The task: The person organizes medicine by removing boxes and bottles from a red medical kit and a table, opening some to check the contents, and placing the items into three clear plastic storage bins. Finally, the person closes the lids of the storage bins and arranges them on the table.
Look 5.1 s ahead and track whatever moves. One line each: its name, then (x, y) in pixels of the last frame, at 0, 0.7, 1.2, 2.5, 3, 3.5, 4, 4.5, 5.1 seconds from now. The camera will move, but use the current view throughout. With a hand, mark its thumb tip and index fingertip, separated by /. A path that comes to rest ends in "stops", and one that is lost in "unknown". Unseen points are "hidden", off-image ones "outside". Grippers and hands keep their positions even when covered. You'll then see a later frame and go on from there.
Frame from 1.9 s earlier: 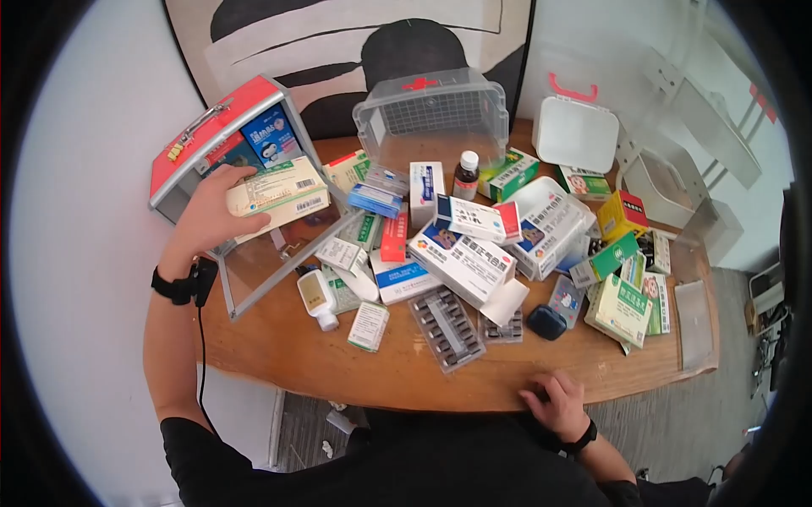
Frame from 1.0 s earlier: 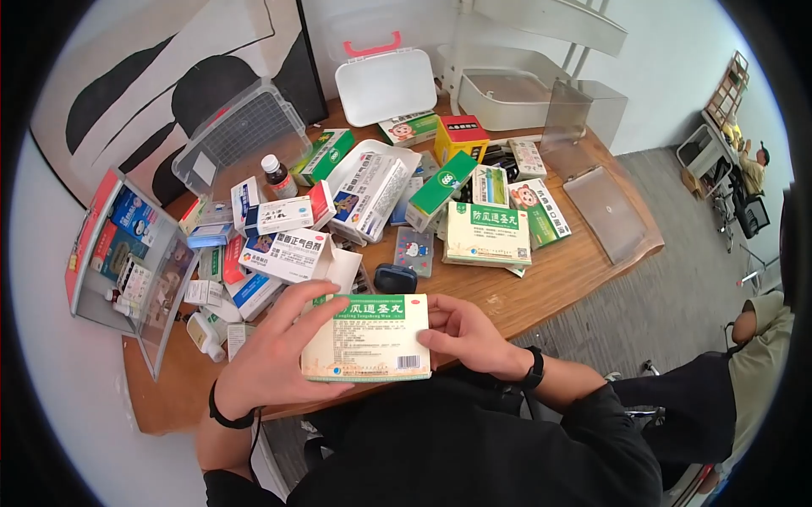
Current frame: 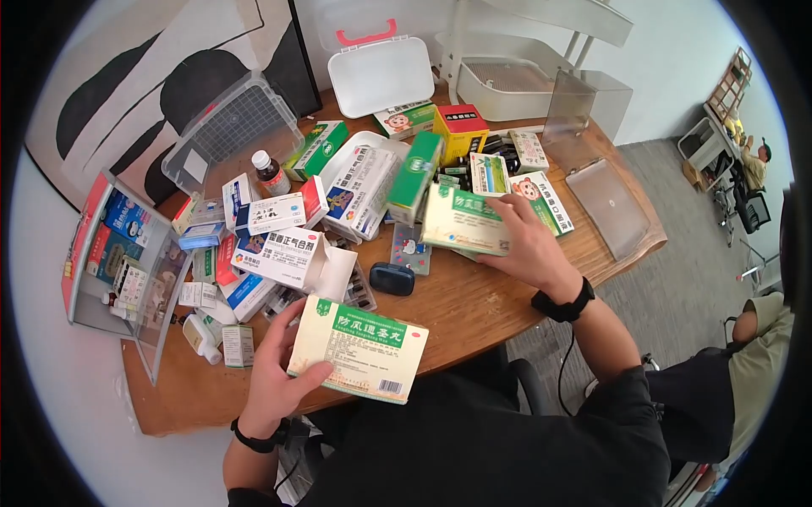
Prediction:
cream and green medicine box: (358, 350) (412, 325) (466, 203) (611, 203) (594, 173) (621, 199) (600, 204) (603, 219) (615, 214)
left hand: (332, 365)/(301, 299) (391, 350)/(351, 283) (362, 398)/(351, 359) (346, 384)/(340, 370) stops
right hand: (485, 259)/(490, 201) (454, 330)/(444, 301) (527, 205)/(507, 191) (636, 221)/(632, 213) (619, 169)/(626, 154) (649, 200)/(650, 199) (624, 211)/(629, 200) (624, 233)/(634, 220) (633, 219)/(645, 202)

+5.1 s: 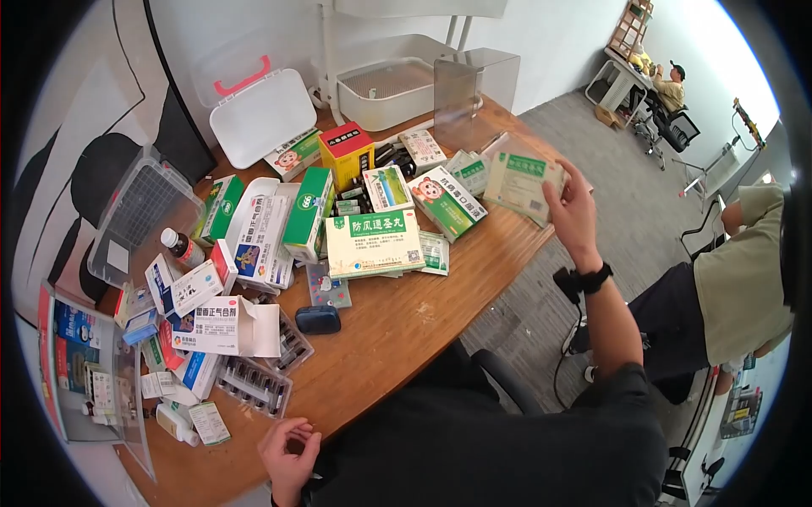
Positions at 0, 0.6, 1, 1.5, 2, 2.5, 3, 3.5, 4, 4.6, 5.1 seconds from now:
cream and green medicine box: (524, 186) (526, 182) (529, 172) (494, 185) stops
floral box of blue-capped vials: (101, 395) (101, 395) (101, 395) (101, 395) (101, 395) (101, 395) (101, 382) (93, 379) (130, 443) (215, 432) (219, 437)
left hand: (315, 434)/(303, 422) (316, 434)/(303, 422) (311, 434)/(299, 422) (308, 438)/(297, 425) (308, 453)/(296, 440) (99, 419)/(86, 412) (106, 396)/(93, 383) (97, 390)/(84, 378) (142, 462)/(114, 437) (228, 447)/(201, 426) (228, 453)/(191, 440)
right hand: (546, 184)/(555, 164) (555, 176)/(560, 160) (558, 183)/(563, 175) (518, 202)/(532, 186) (498, 244)/(503, 227) (402, 370)/(394, 364) (392, 373)/(384, 359) (401, 369)/(399, 354) (390, 376)/(386, 362) (391, 377)/(383, 368) (391, 375)/(388, 363)

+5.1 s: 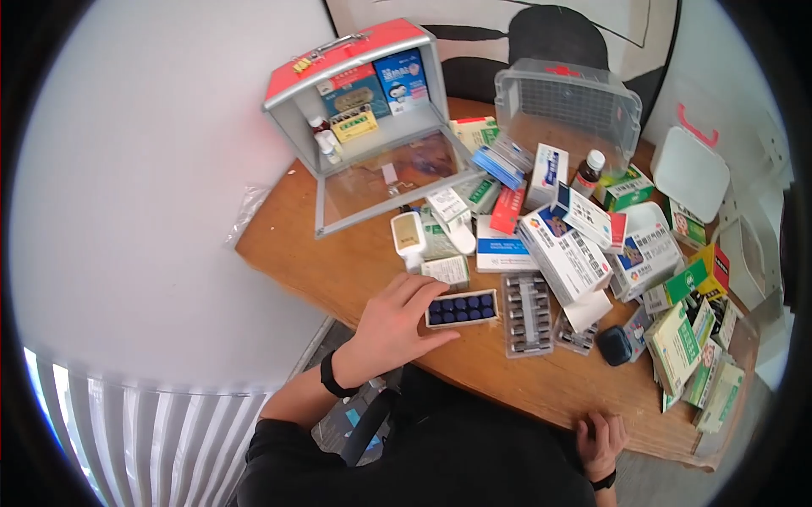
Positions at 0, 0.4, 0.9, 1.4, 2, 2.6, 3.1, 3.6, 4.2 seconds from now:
small white bottle: (330, 147) (330, 147) (335, 153) (519, 138) (595, 192) (578, 187) stops
brown bottle and white bottle pair: (318, 128) (318, 128) (318, 128) (318, 128) (318, 128) (327, 139) (325, 139) (359, 135) (454, 132)
left hand: (454, 329)/(448, 287) (325, 145)/(320, 123) (338, 141)/(331, 137) (521, 137)/(524, 118) (588, 192)/(599, 173) (333, 125)/(325, 106) (329, 119)/(323, 126) (311, 120)/(309, 117) (439, 118)/(458, 101)

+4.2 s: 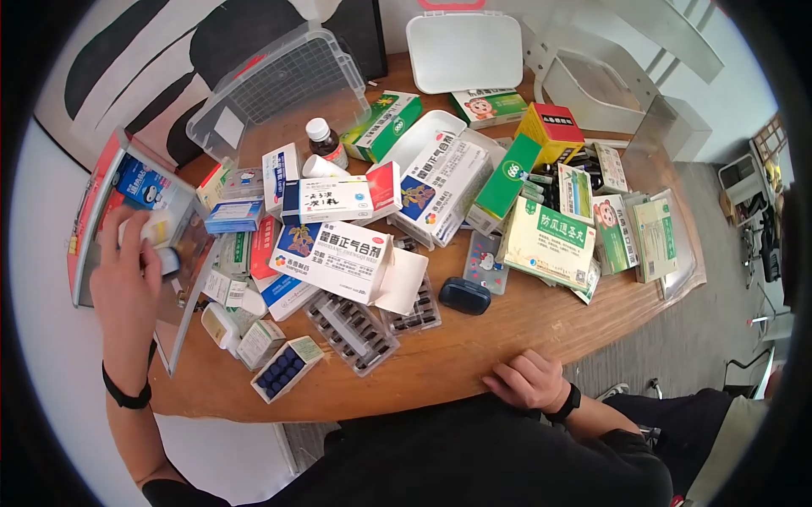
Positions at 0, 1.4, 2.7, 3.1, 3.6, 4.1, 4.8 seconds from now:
brown bottle and white bottle pair: (155, 247) (469, 244) stops
yellow box of small vials: (143, 247) (143, 247) (129, 269) (204, 383) (207, 348) stops
left hand: (139, 244)/(141, 217) (415, 322)/(446, 279) (133, 290)/(122, 284) (212, 401)/(196, 399) (224, 373)/(195, 364) (117, 239)/(96, 233) (121, 222)/(102, 210)
right hand: (488, 374)/(500, 368) (487, 344)/(493, 309) (475, 353)/(474, 346) (489, 350)/(493, 349) (495, 349)/(499, 350) (495, 350)/(498, 351) (482, 351)/(483, 344)

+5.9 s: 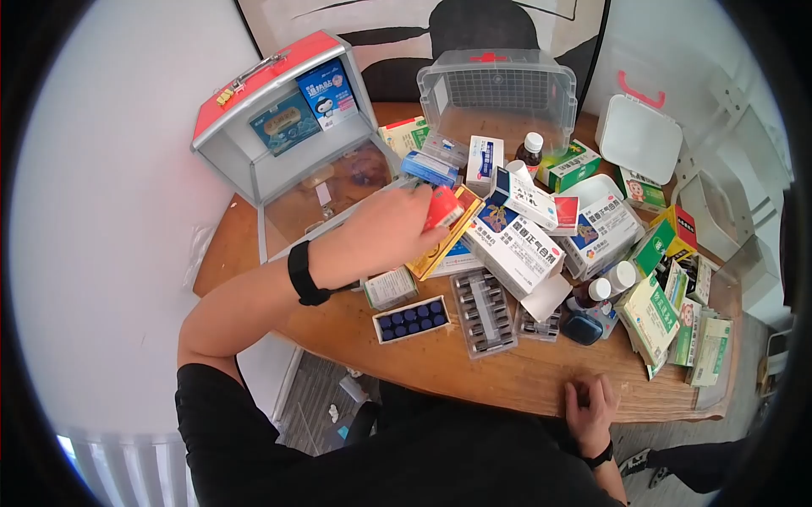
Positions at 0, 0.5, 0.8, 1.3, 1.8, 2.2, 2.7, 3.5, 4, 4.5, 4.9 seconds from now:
slim red and white box: (443, 209) (404, 240) stops
blue fever patch boxes: (329, 94) (329, 94) (329, 94) (328, 93) (322, 102) (353, 97) (649, 167) (627, 198) stops
teal medicine box: (284, 123) (284, 123) (284, 123) (284, 123) (284, 123) (284, 123) (284, 123) (284, 123) (289, 129) (322, 124) (496, 108)
left hand: (442, 238)/(418, 205) (397, 214)/(389, 176) (317, 106)/(300, 85) (325, 96)/(305, 72) (318, 116)/(301, 93) (334, 118)/(309, 73) (640, 173)/(654, 143) (324, 138)/(325, 115) (271, 142)/(265, 116) (288, 148)/(286, 121) (456, 122)/(458, 93)

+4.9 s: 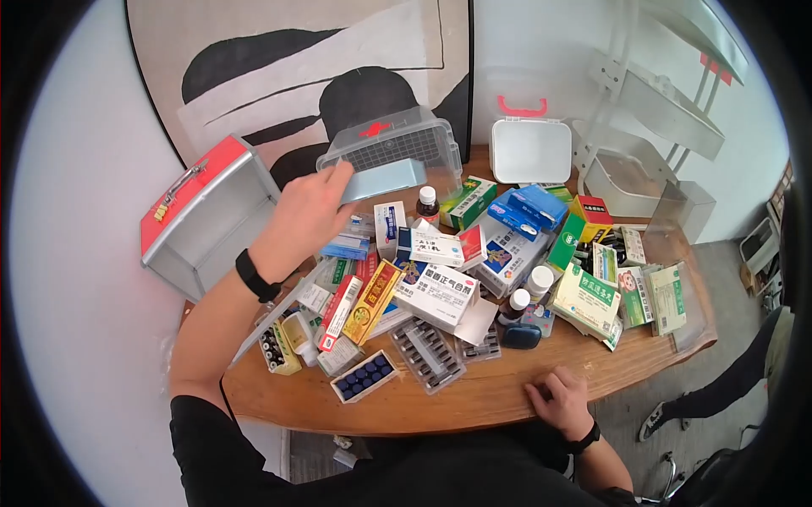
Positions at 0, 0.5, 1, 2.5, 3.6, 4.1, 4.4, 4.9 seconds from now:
long yellow box: (373, 303) (373, 303) (373, 303) (373, 303) (373, 303) (405, 350) (374, 329) (358, 316)
teal medicine box: (381, 181) (384, 198) (376, 200) stops
left hand: (351, 204)/(345, 179) (354, 223)/(362, 195) (257, 380)/(244, 372) (350, 397)/(338, 375) (375, 412)/(337, 365) (383, 408)/(354, 376) (391, 409)/(369, 383) (393, 408)/(373, 383)
right hand: (529, 388)/(540, 387) (529, 391)/(540, 388) (531, 390)/(538, 388) (530, 388)/(538, 388) (529, 389)/(539, 387) (449, 386)/(448, 350) (428, 347)/(407, 323) (428, 351)/(415, 323)

